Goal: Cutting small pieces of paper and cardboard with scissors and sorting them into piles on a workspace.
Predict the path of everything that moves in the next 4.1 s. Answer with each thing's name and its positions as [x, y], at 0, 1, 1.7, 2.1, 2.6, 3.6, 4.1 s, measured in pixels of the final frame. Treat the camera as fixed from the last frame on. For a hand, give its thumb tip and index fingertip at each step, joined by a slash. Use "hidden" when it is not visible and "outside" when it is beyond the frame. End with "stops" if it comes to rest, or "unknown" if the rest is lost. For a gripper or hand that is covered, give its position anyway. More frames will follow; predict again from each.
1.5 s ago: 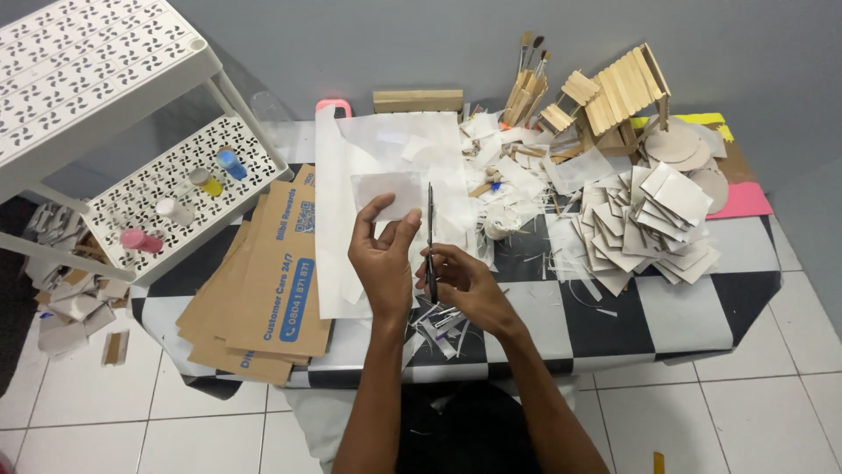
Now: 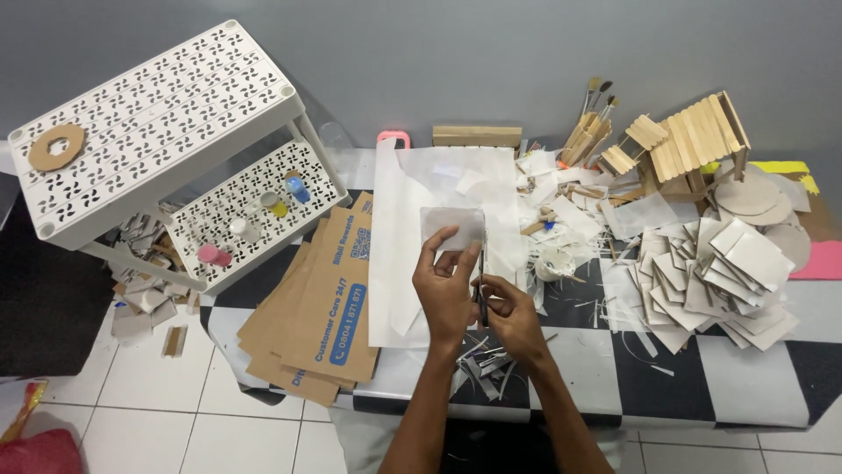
black-handled scissors: [482, 287] [496, 265] [489, 277] [490, 278] [488, 269] [496, 262] [507, 258]
white paper-covered cardboard square: [453, 233] [439, 233] [440, 232] [443, 232] [442, 248] [436, 246] [431, 242]
left hand: [479, 248]/[455, 228] [452, 255]/[416, 230] [442, 255]/[422, 231] [440, 253]/[428, 228] [434, 250]/[433, 231] [427, 250]/[424, 234] [421, 247]/[419, 232]
right hand: [471, 305]/[473, 281] [483, 290]/[497, 271] [496, 299]/[505, 278] [498, 302]/[502, 284] [481, 296]/[486, 270] [485, 290]/[491, 262] [495, 284]/[504, 262]

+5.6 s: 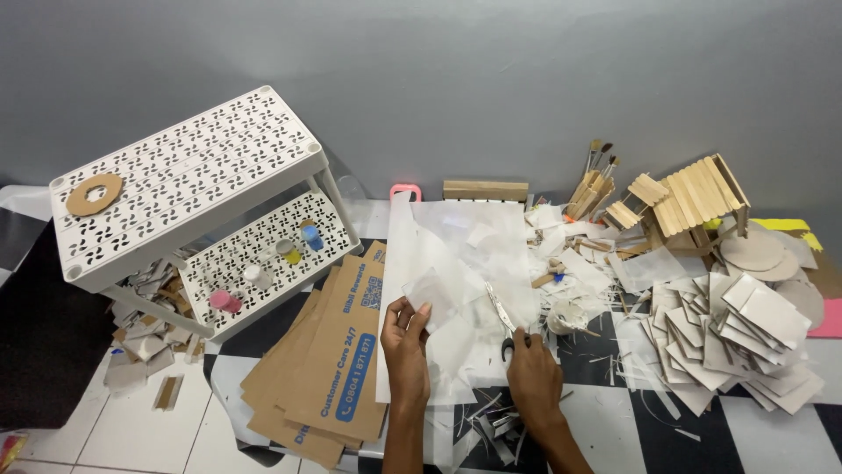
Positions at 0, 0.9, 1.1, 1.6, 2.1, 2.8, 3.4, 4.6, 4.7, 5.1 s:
white paper-covered cardboard square: [430, 299] [436, 305] [438, 304] [440, 308] [436, 320] [432, 326] [430, 324] [435, 319] [437, 317] [445, 308]
left hand: [427, 310]/[417, 296] [428, 316]/[417, 308] [429, 317]/[416, 303] [430, 323]/[422, 312] [425, 333]/[422, 325] [425, 333]/[416, 336] [421, 336]/[417, 331] [426, 333]/[420, 325] [426, 330]/[420, 321] [438, 327]/[429, 316]

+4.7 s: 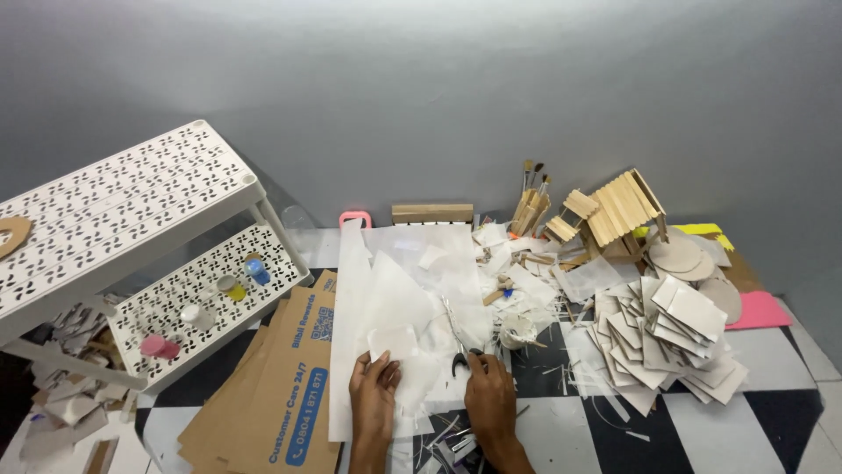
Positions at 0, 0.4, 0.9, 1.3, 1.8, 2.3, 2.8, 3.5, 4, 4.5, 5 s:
white paper-covered cardboard square: [392, 345] [398, 335] [434, 338] [440, 326] [440, 342] [441, 348] [432, 346] [490, 338] [628, 310] [694, 309] [687, 310]
left hand: [381, 360]/[375, 351] [392, 355]/[383, 345] [423, 351]/[420, 339] [429, 350]/[430, 340] [425, 346]/[438, 346] [429, 345]/[432, 343] [411, 338]/[415, 334] [471, 342]/[465, 331] [601, 324]/[596, 312] [658, 344]/[665, 309] [638, 357]/[635, 330]
right hand: [474, 376]/[470, 356] [465, 369]/[465, 352] [449, 338]/[446, 338] [457, 338]/[454, 319] [460, 346]/[448, 332] [460, 351]/[455, 331] [464, 359]/[454, 342] [517, 349]/[518, 329] [638, 339]/[650, 328] [699, 330]/[718, 328] [686, 330]/[704, 336]

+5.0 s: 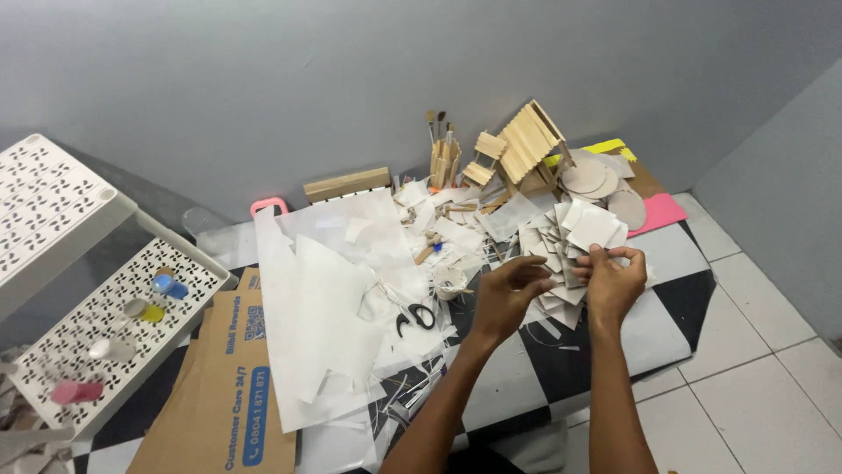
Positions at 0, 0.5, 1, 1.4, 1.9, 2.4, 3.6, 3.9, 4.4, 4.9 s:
black-handled scissors: [403, 307] [403, 307] [403, 307] [403, 307] [385, 306] hidden hidden hidden hidden hidden
white paper-covered cardboard square: [595, 229] [575, 233] stops
large white paper sheet: [335, 303] [335, 303] [335, 303] [299, 302] [280, 306] [344, 273] [344, 252] [340, 253] [326, 250] [322, 284]
notched white paper sheet: hidden hidden hidden hidden hidden [413, 273] [429, 240] [427, 243] [416, 236] [397, 272]
brown cardboard square: hidden hidden hidden hidden hidden hidden [341, 292] [348, 294] [319, 302] [288, 312]
thin white glue swab: hidden hidden hidden hidden hidden hidden [300, 328] [306, 324] [290, 305] [266, 324]
left hand: [551, 283]/[545, 259] [318, 347]/[314, 329] [288, 363]/[263, 354] [246, 375]/[222, 357] [237, 375]/[220, 360] [363, 321]/[360, 291] [336, 308]/[330, 295] [338, 307]/[331, 297] [308, 305]/[304, 304] [281, 319]/[275, 306]
right hand: [596, 248]/[612, 250] [397, 344]/[395, 330] [331, 366]/[314, 340] [336, 353]/[333, 329] [385, 322]/[399, 306] [388, 356]/[399, 303] [423, 277]/[418, 289] [421, 279]/[416, 296] [406, 280]/[415, 297] [369, 353]/[387, 316]

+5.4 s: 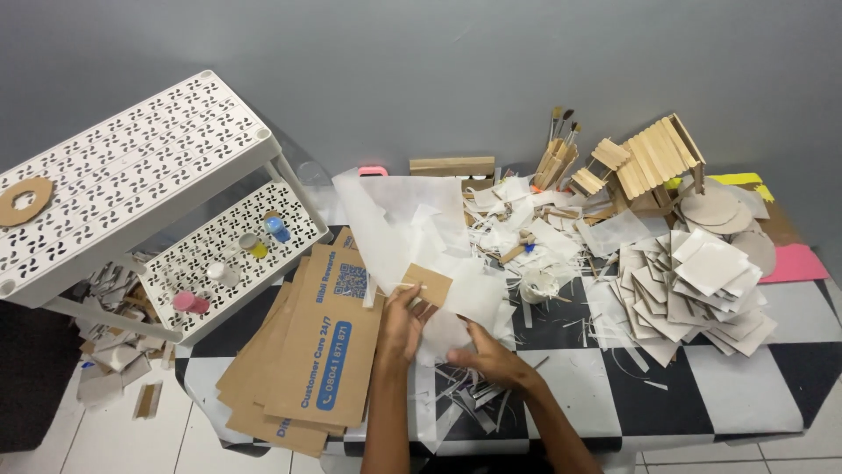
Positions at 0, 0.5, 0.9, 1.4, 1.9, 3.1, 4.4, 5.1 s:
large white paper sheet: [410, 244] [396, 276] stops
notched white paper sheet: [466, 292] [463, 290] [508, 247] [431, 231] [383, 250] [381, 280] [374, 290] [374, 290]
brown cardboard square: [426, 284] [392, 298] [388, 301] [399, 293] [394, 301] [399, 339] [472, 292] [469, 290]
small translucent paper piece: hidden [511, 276] [530, 219] [455, 252] [480, 284] [502, 267] [481, 292] [474, 287]
thin white glue swab: [412, 286] [374, 302] [368, 300] [390, 298] [370, 304] hidden hidden hidden
left hand: [414, 289]/[417, 290] [384, 300]/[381, 302] [383, 301]/[378, 305] [402, 300]/[398, 299] [393, 305]/[380, 293] [410, 322]/[389, 319] [478, 303]/[473, 286] [454, 281]/[468, 278]
right hand: [450, 356]/[459, 321] [503, 298]/[505, 287] [534, 244]/[541, 231] [452, 297]/[434, 289] [447, 326]/[428, 309] [524, 282]/[523, 277] [498, 309]/[497, 300] [491, 307]/[491, 298]

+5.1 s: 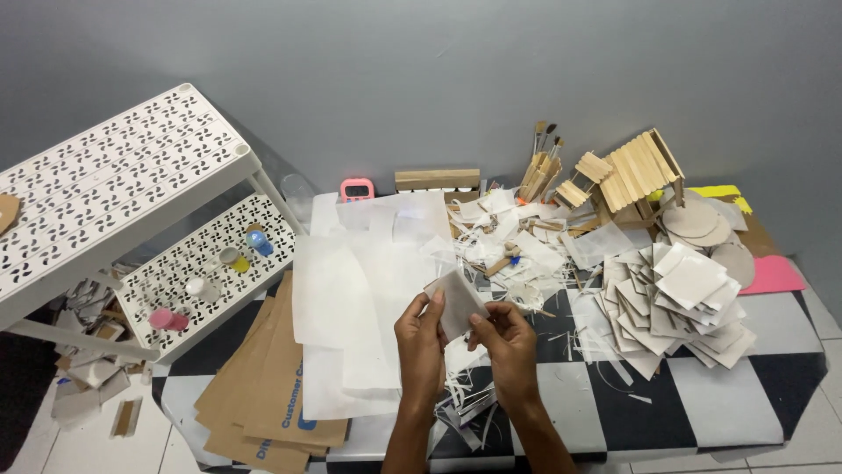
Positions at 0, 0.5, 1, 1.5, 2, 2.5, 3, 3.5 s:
brown cardboard square: [454, 304] [457, 304] [460, 304] [447, 300] [448, 297] [447, 279] [428, 314] [462, 312]
small translucent paper piece: [458, 303] [460, 302] [462, 302] [450, 298] [450, 295] [450, 277] [462, 320] [475, 351]
thin white glue swab: hidden hidden hidden hidden hidden hidden [407, 313] [544, 314]
left hand: [438, 296]/[453, 292] [440, 294]/[456, 294] [440, 294]/[457, 306] [430, 288]/[442, 309] [431, 284]/[445, 300] [437, 266]/[441, 286] [427, 302]/[424, 297] [452, 297]/[450, 285]
right hand: [476, 321]/[477, 312] [478, 321]/[478, 313] [480, 322]/[480, 314] [488, 315]/[478, 317] [466, 325]/[461, 327] [482, 316]/[478, 298] [471, 339]/[471, 335] [537, 313]/[542, 306]

